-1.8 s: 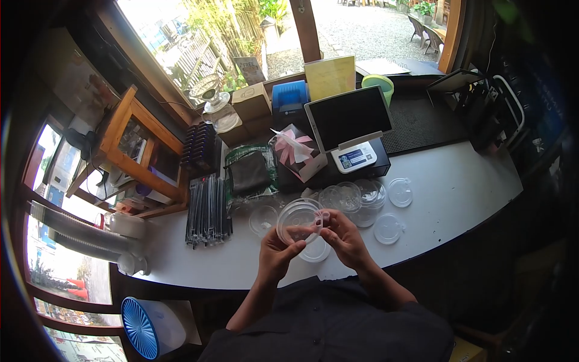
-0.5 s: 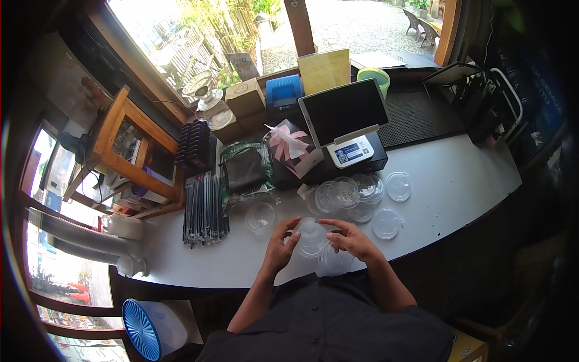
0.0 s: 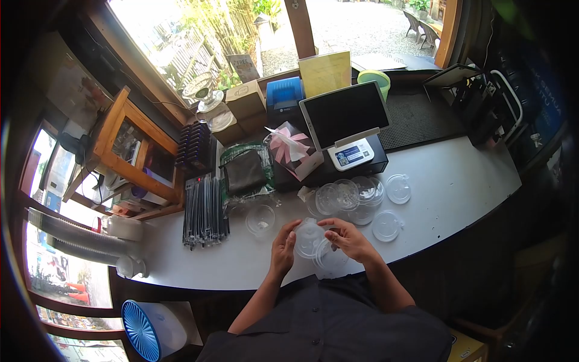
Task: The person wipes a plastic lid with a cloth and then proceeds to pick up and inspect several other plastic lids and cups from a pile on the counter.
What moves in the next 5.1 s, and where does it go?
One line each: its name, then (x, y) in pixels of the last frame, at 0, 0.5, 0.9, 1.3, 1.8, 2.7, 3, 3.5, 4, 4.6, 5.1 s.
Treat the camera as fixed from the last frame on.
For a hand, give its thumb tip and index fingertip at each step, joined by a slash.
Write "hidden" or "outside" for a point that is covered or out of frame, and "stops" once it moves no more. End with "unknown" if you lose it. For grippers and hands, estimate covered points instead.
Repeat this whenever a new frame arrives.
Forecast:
clear plastic lid: (332, 254) (320, 235) (312, 242) hidden hidden hidden hidden hidden hidden hidden hidden
clear plastic lid: (261, 219) (261, 219) (261, 219) (261, 219) (260, 218) (298, 233) (308, 235) (309, 239) hidden hidden hidden
clear plastic lid: (331, 198) (331, 198) (331, 198) (331, 198) (331, 198) (331, 198) (331, 198) (331, 198) (330, 200) (315, 221) (319, 234)
left hand: (295, 232)/(297, 219) (298, 233)/(303, 225) (289, 234)/(303, 224) (300, 236)/(304, 225) (271, 232)/(260, 221) (291, 224)/(290, 215) (295, 234)/(295, 223) (297, 237)/(301, 226) (297, 236)/(302, 224) (283, 238)/(288, 219) (303, 240)/(305, 222)
right hand: (324, 232)/(319, 225) (331, 221)/(323, 219) (317, 231)/(317, 227) (313, 230)/(311, 230) (311, 223)/(310, 223) (312, 234)/(310, 222) (322, 228)/(321, 223) (320, 231)/(318, 226) (328, 222)/(329, 201) (316, 255)/(308, 229) (326, 242)/(329, 209)

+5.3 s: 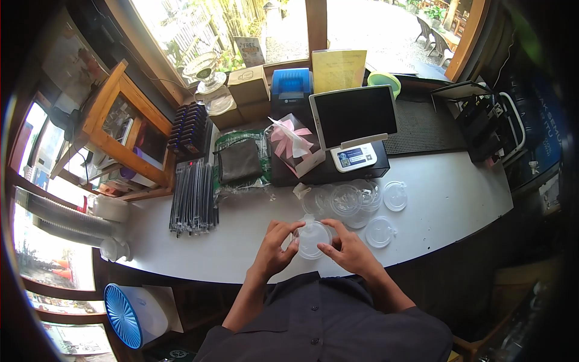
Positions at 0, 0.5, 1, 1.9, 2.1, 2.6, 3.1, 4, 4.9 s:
stack of clear plastic lids: (310, 243) (307, 241) (307, 239) (308, 239) (308, 239) (308, 241) (309, 241) (307, 239) (298, 232)
left hand: (296, 240)/(303, 224) (294, 237)/(298, 224) (293, 234)/(298, 218) (288, 236)/(302, 218) (288, 237)/(303, 219) (289, 237)/(303, 218) (304, 254)/(294, 219) (302, 249)/(297, 221) (292, 239)/(283, 215)
right hand: (320, 247)/(324, 221) (316, 241)/(322, 226) (314, 235)/(319, 225) (323, 233)/(310, 218) (324, 233)/(310, 218) (326, 234)/(311, 219) (328, 235)/(311, 220) (324, 233)/(311, 215) (315, 224)/(302, 210)

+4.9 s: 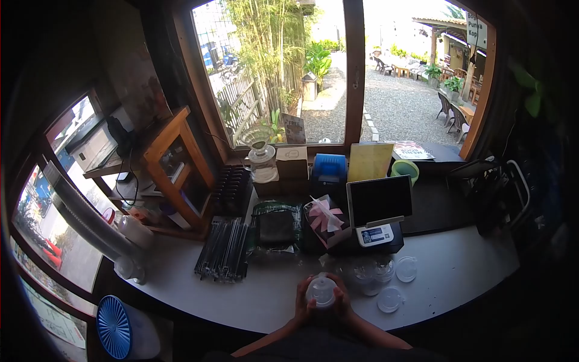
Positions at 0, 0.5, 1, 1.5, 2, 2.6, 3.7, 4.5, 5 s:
clear plastic lid: hidden hidden (368, 271) (328, 287) (327, 289) (323, 290) hidden hidden hidden
clear plastic lid: (380, 267) (380, 267) (380, 267) (380, 267) (380, 267) (380, 267) (372, 273) (327, 289) (324, 289)
left hand: (315, 297)/(310, 277) (304, 306)/(295, 275) (312, 301)/(309, 276) (331, 314)/(323, 286) (309, 290)/(311, 276) (306, 290)/(311, 282) (328, 305)/(312, 279) (314, 298)/(313, 278) (314, 292)/(312, 277)
right hand: (337, 286)/(326, 275) (344, 289)/(354, 275) (351, 288)/(368, 257) (318, 309)/(339, 270) (336, 293)/(339, 280) (330, 291)/(334, 279) (362, 281)/(378, 258) (337, 294)/(343, 278) (332, 291)/(338, 281)

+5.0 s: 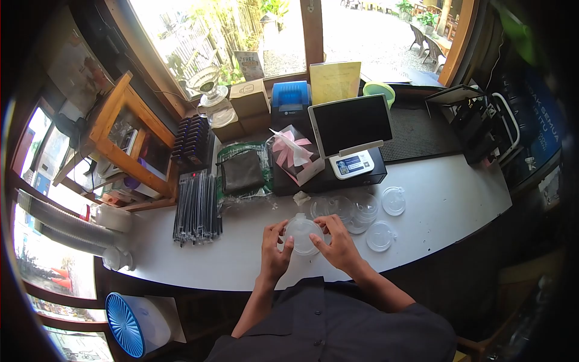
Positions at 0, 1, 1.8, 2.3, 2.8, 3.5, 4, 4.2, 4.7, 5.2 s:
clear plastic lid: (360, 209) (357, 205) (348, 209) (312, 232) (306, 236) (308, 236) (309, 235) (310, 235) hidden hidden
left hand: (292, 239)/(287, 222) (295, 237)/(295, 222) (295, 239)/(295, 224) (301, 248)/(295, 230) (292, 240)/(290, 227) (293, 235)/(297, 222) (300, 240)/(293, 220) (309, 248)/(302, 224) (317, 252)/(303, 224) (316, 252)/(293, 222)
right hand: (312, 236)/(316, 223) (337, 224)/(339, 199) (328, 224)/(338, 201) (305, 255)/(322, 208) (307, 248)/(318, 223) (308, 239)/(317, 222) (310, 237)/(318, 222) (311, 235)/(317, 223) (393, 198)/(398, 193) (390, 212)/(407, 181)

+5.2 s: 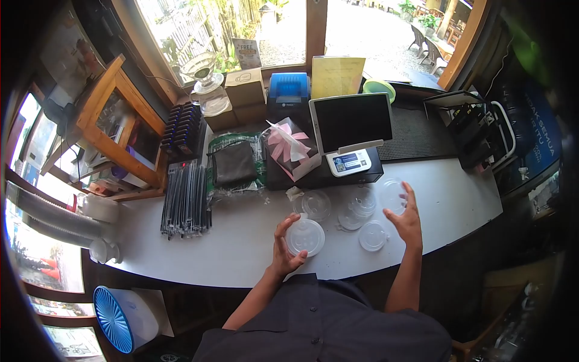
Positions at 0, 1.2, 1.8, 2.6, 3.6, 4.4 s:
clear plastic lid: (392, 196) (311, 234) hidden hidden hidden hidden
clear plastic lid: (361, 203) (361, 203) (364, 202) (313, 232) (310, 235) hidden
left hand: (310, 251)/(287, 219) (315, 258)/(307, 231) (319, 256)/(307, 230) (318, 253)/(295, 222) (316, 259)/(296, 221) (315, 254)/(303, 223)
right hand: (385, 212)/(404, 182) (308, 258)/(312, 219) (356, 217)/(370, 190) (303, 253)/(314, 209) (304, 241)/(321, 218) (318, 234)/(317, 215)

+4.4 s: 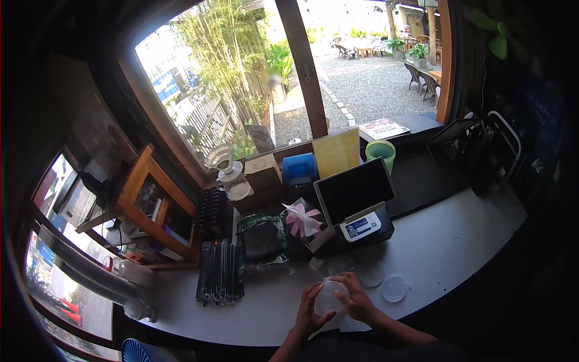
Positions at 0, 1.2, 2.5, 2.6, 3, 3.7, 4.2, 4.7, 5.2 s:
clear plastic lid: (394, 288) (394, 288) (394, 288) (394, 288) (394, 288) (403, 288) (400, 288) (358, 294) (331, 290)
left hand: (336, 311)/(321, 286) (330, 305)/(321, 285) (339, 313)/(314, 283) (340, 313)/(314, 284) (336, 312)/(309, 286) (344, 306)/(323, 283) (344, 309)/(318, 286) stops
right hand: (335, 293)/(333, 278) (335, 293)/(331, 282) (331, 279)/(321, 278) (331, 279)/(320, 278) (363, 283)/(371, 269) (385, 298)/(401, 278) (387, 296)/(403, 276) (344, 312)/(360, 277) (323, 313)/(333, 275)

